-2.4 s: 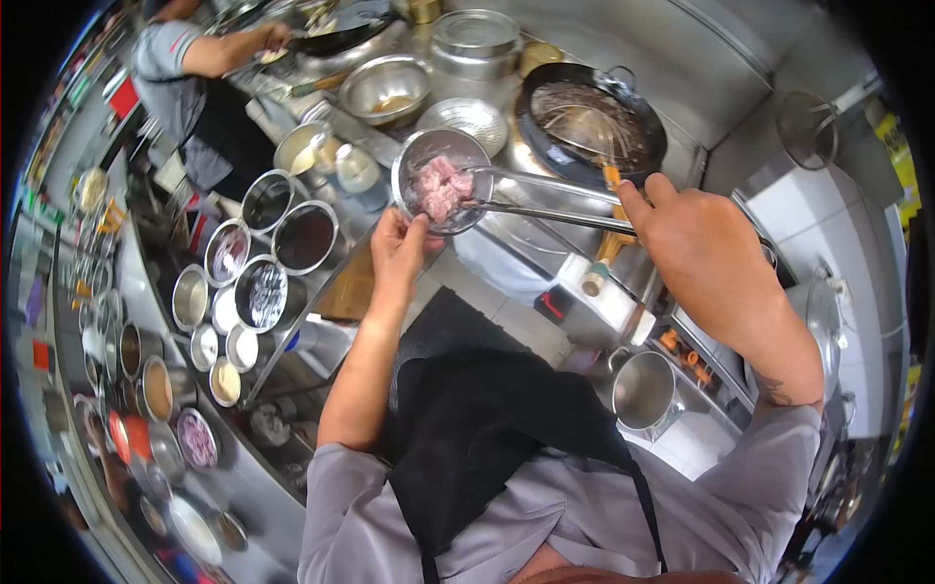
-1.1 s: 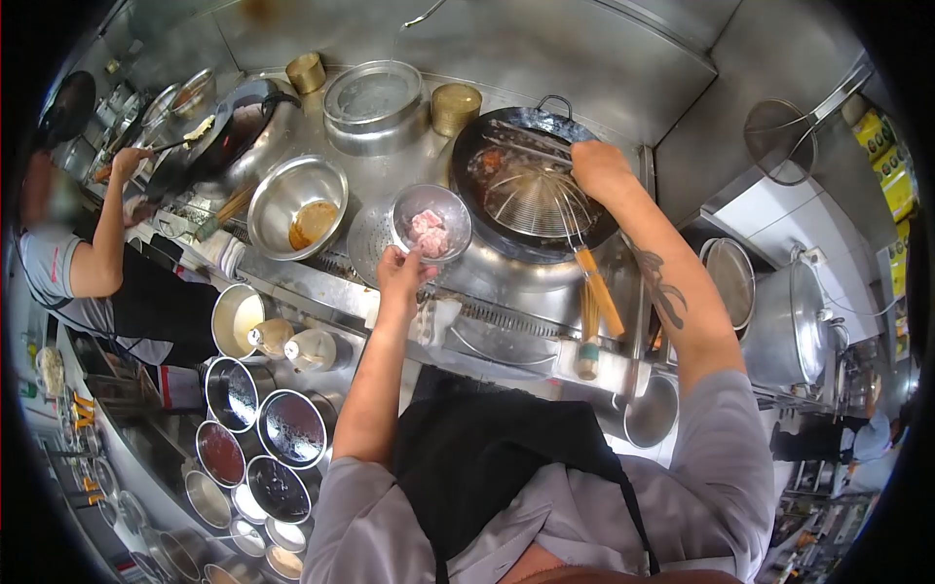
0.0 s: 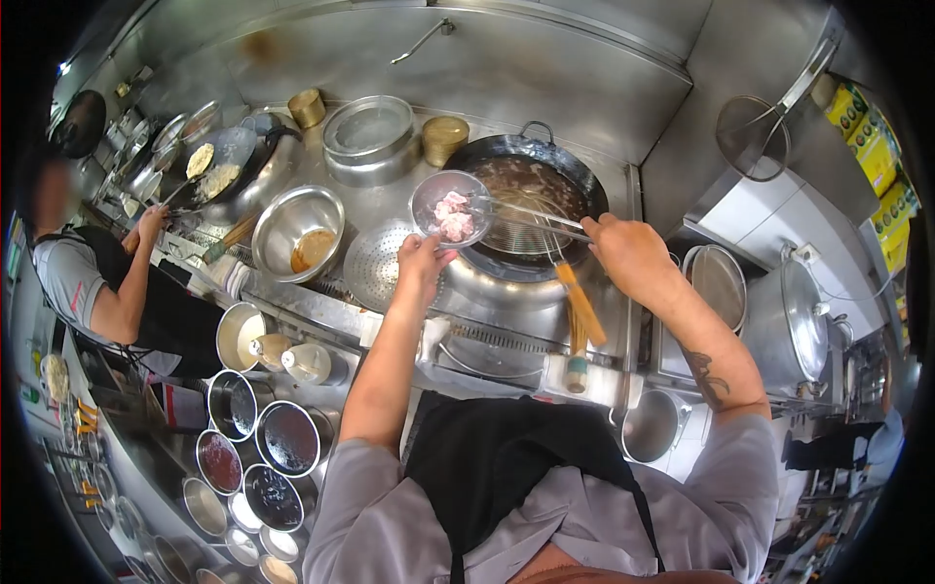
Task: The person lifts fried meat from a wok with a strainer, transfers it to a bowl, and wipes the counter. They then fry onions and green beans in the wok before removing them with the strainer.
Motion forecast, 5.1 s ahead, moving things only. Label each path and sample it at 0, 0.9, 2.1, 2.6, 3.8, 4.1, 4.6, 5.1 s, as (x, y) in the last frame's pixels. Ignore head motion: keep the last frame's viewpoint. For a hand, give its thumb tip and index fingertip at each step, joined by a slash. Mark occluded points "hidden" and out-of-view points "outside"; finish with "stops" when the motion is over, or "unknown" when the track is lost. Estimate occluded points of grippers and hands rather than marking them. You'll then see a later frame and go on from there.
small steel bowl: (451, 209) (414, 238) (452, 205) (438, 218) (469, 211) (466, 208) (466, 205) (447, 218)
long metal tongs: (555, 223) (549, 171) (552, 217) (576, 187) (569, 219) (574, 210) (605, 176) (632, 207)
raw pink meat pieces: (453, 216) (413, 248) (449, 214) (441, 230) (460, 224) (469, 222) (468, 220) (449, 233)
left hand: (435, 234)/(430, 240) (403, 263)/(399, 269) (432, 237)/(425, 241) (429, 240)/(424, 244) (444, 244)/(436, 245) (451, 239)/(443, 245) (454, 224)/(447, 229) (434, 240)/(426, 246)
right hand: (603, 249)/(596, 230) (580, 193)/(583, 184) (617, 240)/(604, 212) (633, 209)/(623, 198) (623, 241)/(609, 205) (632, 236)/(621, 211) (663, 218)/(657, 193) (648, 220)/(648, 212)

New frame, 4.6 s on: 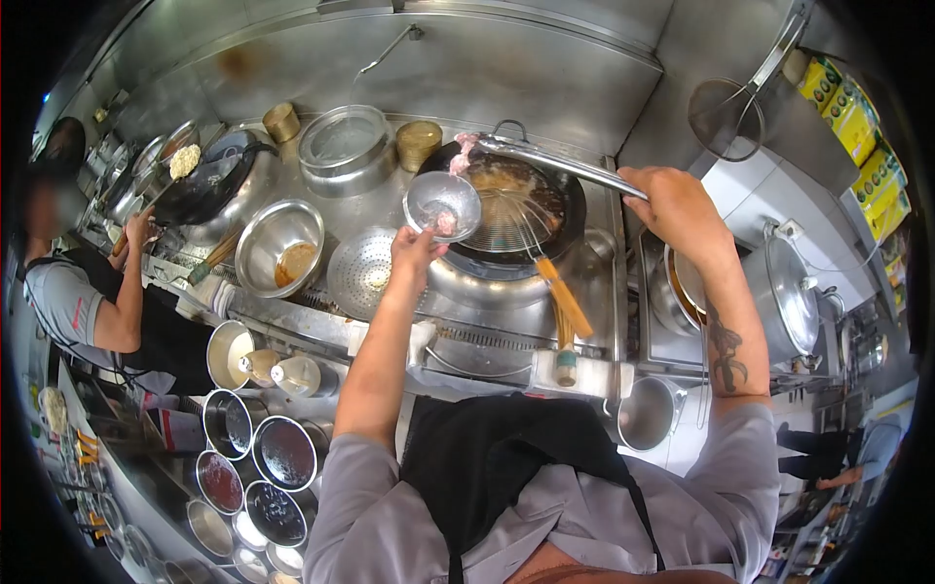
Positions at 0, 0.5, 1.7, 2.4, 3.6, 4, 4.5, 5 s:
small steel bowl: (441, 207) (423, 221) (447, 199) (433, 239) (435, 332) (346, 524) outside outside
long metal tongs: (573, 166) (608, 197) (576, 216) (567, 182) (615, 301) stops
raw pink meat pieces: (444, 222) (426, 236) (453, 209) (513, 167) hidden hidden hidden hidden
left hand: (430, 227)/(424, 233) (411, 244)/(404, 251) (430, 228)/(425, 233) (415, 263)/(410, 268) (430, 373)/(427, 376) (376, 565)/(378, 567) outside outside
right hand: (635, 204)/(628, 179) (624, 208)/(624, 201) (621, 240)/(613, 214) (591, 195)/(591, 191) (591, 308)/(591, 302) (539, 331)/(534, 333) (481, 414)/(473, 429) (385, 567)/(386, 556)

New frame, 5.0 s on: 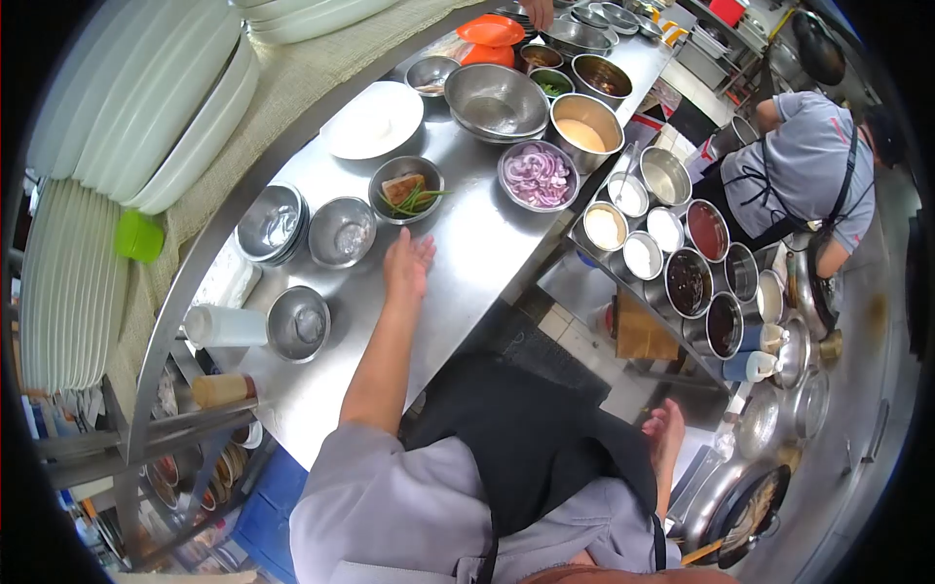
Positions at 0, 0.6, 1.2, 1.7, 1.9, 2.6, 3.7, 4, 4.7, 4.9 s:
small steel bowl: (405, 190) (585, 291) (743, 486) (759, 500) (766, 499) (757, 520) (760, 528) (760, 534) (761, 516) (763, 505)
pork belly piece: (402, 188) (587, 284) (746, 486) (762, 500) (779, 497) (772, 530) (767, 546) (765, 547) (742, 563) (751, 548)
pork belly piece: hidden hidden hidden hidden hidden (728, 508) (731, 516) (733, 520) (734, 501) (737, 489)
bunch of green beans: (415, 200) (582, 306) (732, 488) (750, 499) (759, 495) (750, 516) (753, 525) (753, 530) (755, 514) (758, 504)
left hand: (404, 232)/(409, 236) (561, 307)/(557, 306) (729, 480)/(726, 476) (748, 491)/(747, 490) (754, 489)/(754, 487) (750, 507)/(748, 506) (755, 514)/(754, 512) (755, 520)/(754, 520) (756, 505)/(755, 504) (757, 495)/(757, 495)
right hand: (681, 408)/(670, 402) (664, 425)/(676, 409) (720, 516)/(722, 516) (749, 516)/(755, 513) (764, 503)/(773, 502) (760, 529)/(759, 536) (749, 555)/(750, 556) (749, 555)/(751, 554) (736, 566)/(730, 573) (742, 573)/(738, 581)

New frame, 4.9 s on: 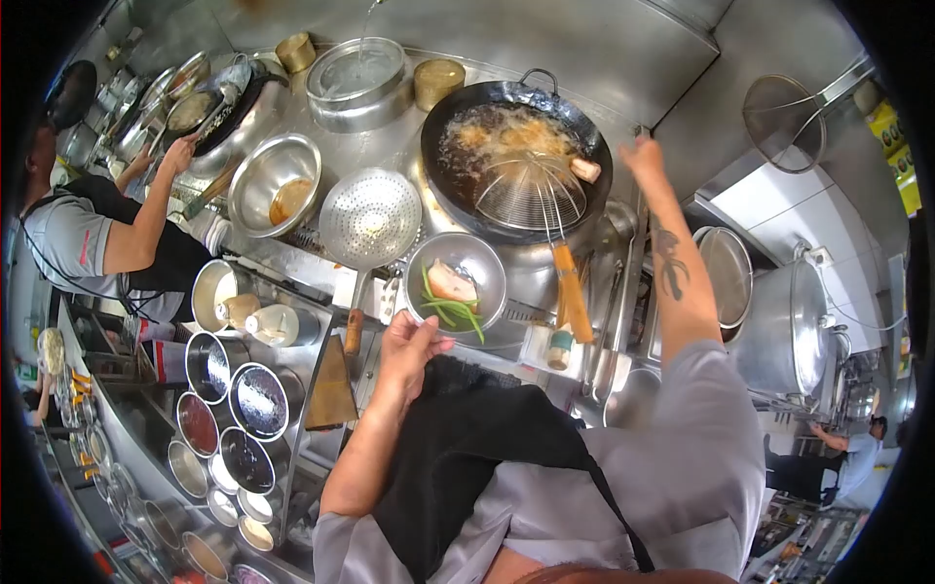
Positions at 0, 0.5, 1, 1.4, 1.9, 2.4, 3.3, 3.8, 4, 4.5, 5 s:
small steel bowl: (454, 285) (472, 262) (475, 267) (483, 263) (487, 269) (467, 266) (371, 282) (379, 297) (383, 353) (340, 452) (315, 499)
pork belly piece: (451, 283) (471, 252) (491, 238) (486, 264) (497, 242) (491, 244) (458, 146) (458, 146) (458, 146) (458, 146) hidden
bunch of green beans: (451, 310) (467, 290) (469, 295) (480, 299) (476, 287) (459, 283) (368, 294) (380, 312) (388, 366) (348, 463) (301, 495)
left hand: (434, 317)/(434, 315) (455, 303)/(452, 302) (457, 302)/(453, 306) (461, 298)/(457, 301) (467, 300)/(463, 302) (447, 295)/(445, 299) (356, 319)/(352, 324) (360, 339)/(357, 343) (368, 396)/(366, 397) (349, 481)/(348, 484) (329, 518)/(329, 520)
right hand: (621, 146)/(636, 143) (491, 262)/(496, 240) (482, 261)/(491, 252) (492, 268)/(496, 243) (485, 279)/(493, 257) (479, 252)/(490, 229) (409, 153)/(418, 105) (520, 398)/(531, 381) (502, 368)/(506, 362) (395, 462)/(395, 454) (321, 490)/(320, 483)

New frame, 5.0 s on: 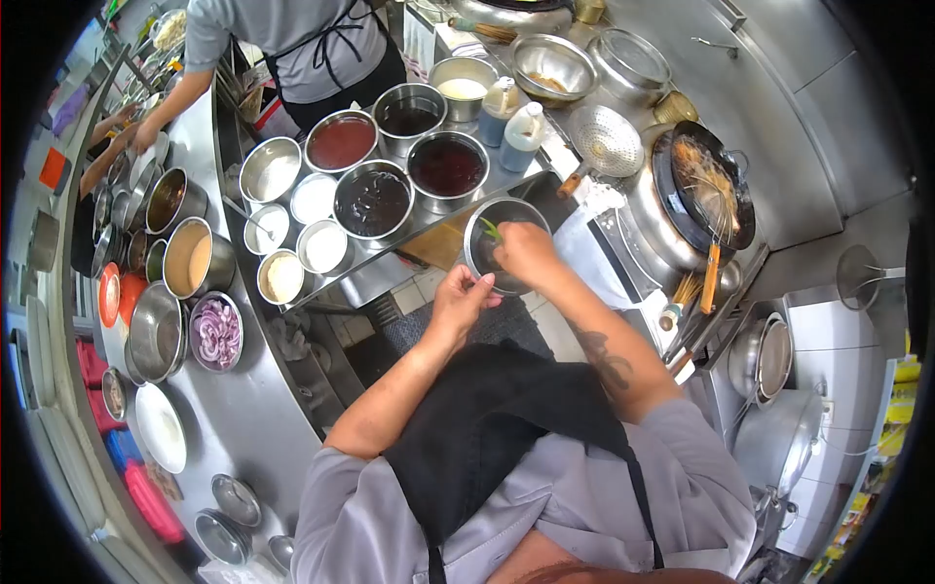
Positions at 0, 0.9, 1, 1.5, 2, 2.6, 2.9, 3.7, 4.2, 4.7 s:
small steel bowl: (505, 245) (493, 260) (499, 263) (522, 273) (531, 271) (546, 270) (557, 272) (565, 275) (568, 278) (558, 278)
bunch of green beans: (492, 232) (484, 269) (493, 271) (516, 281) (531, 283) (534, 279) (537, 283) (545, 288) (540, 289) (525, 272)
left hand: (491, 276)/(483, 281) (472, 288)/(468, 292) (477, 290)/(475, 293) (497, 298)/(493, 303) (507, 297)/(501, 303) (518, 296)/(512, 299) (527, 298)/(523, 300) (535, 299)/(526, 301) (537, 302)/(529, 305) (529, 300)/(522, 303)
right hand: (501, 249)/(507, 242) (477, 236)/(473, 230) (493, 231)/(488, 223) (519, 229)/(508, 229) (542, 247)/(536, 232) (553, 277)/(551, 270) (563, 293)/(550, 273) (570, 284)/(564, 277) (557, 291)/(552, 284) (546, 287)/(548, 279)

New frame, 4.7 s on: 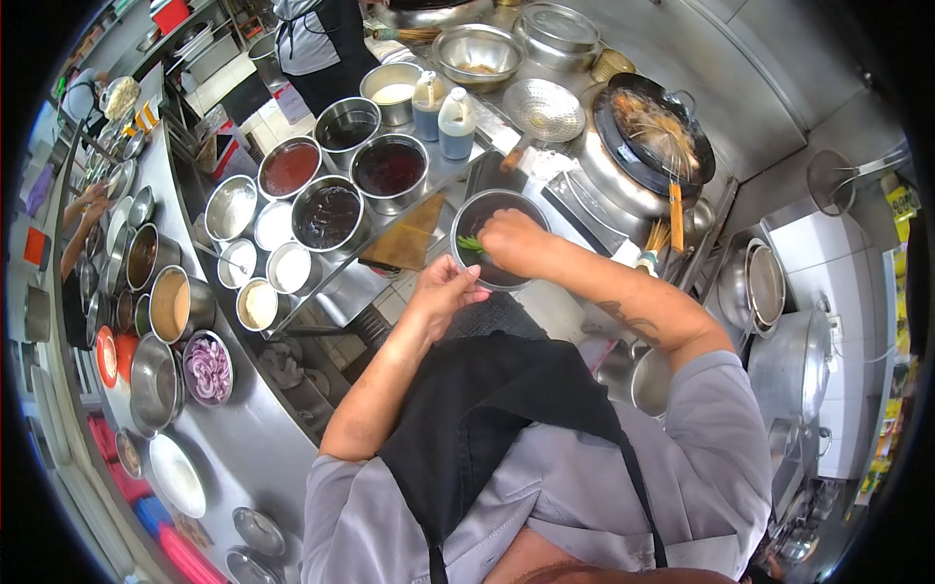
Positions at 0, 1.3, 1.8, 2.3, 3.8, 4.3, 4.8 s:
small steel bowl: (500, 239) (291, 380) (250, 486) hidden hidden hidden hidden
bunch of green beans: (472, 244) (476, 190) (629, 200) (727, 302) (769, 303) (786, 375) (780, 375)
left hand: (476, 267)/(470, 271) (306, 414)/(311, 412) (269, 469)/(277, 458) (664, 253)/(649, 246) (629, 184)/(626, 194) (745, 334)/(737, 339) (751, 317)/(746, 303)
right hand: (496, 254)/(496, 246) (482, 210)/(469, 216) (628, 221)/(613, 219) (721, 315)/(711, 309) (761, 305)/(757, 300) (779, 373)/(776, 368) (775, 371)/(772, 367)

